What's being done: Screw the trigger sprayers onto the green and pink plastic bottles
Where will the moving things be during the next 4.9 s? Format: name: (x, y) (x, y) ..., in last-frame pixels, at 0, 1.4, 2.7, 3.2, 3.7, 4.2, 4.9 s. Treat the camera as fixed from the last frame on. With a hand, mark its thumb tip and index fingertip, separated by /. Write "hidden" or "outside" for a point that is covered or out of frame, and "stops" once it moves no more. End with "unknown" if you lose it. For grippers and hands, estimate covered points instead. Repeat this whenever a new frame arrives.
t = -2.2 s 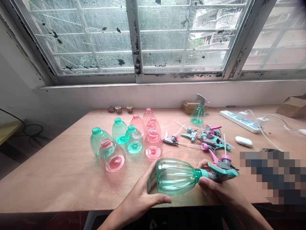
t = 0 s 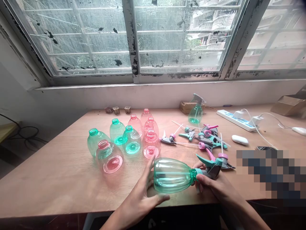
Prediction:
left hand: (170, 199)/(154, 154) (165, 189)/(154, 153) (169, 195)/(156, 154) (170, 199)/(153, 153) (169, 196)/(154, 154) (169, 195)/(155, 154) (169, 194)/(155, 154)

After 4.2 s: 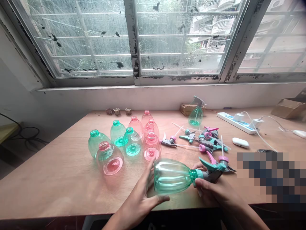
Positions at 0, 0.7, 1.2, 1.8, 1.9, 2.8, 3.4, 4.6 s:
left hand: (170, 198)/(155, 156) (169, 196)/(156, 156) (169, 193)/(156, 156) (162, 181)/(160, 162) (164, 187)/(161, 163) (163, 196)/(155, 160) (166, 202)/(155, 159) (165, 201)/(155, 160)
right hand: (195, 178)/(193, 174) (196, 175)/(193, 171) (197, 175)/(194, 172) (196, 176)/(195, 169) (197, 175)/(195, 168) (196, 175)/(192, 170) stops

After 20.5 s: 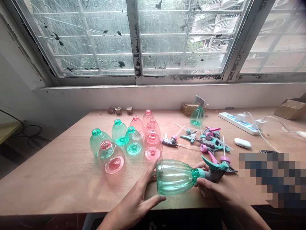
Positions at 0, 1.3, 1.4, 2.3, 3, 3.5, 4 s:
left hand: (164, 197)/(157, 159) (165, 206)/(156, 160) (165, 203)/(156, 160) (164, 199)/(156, 158) (165, 199)/(157, 159) (165, 201)/(155, 159) (164, 198)/(155, 159)

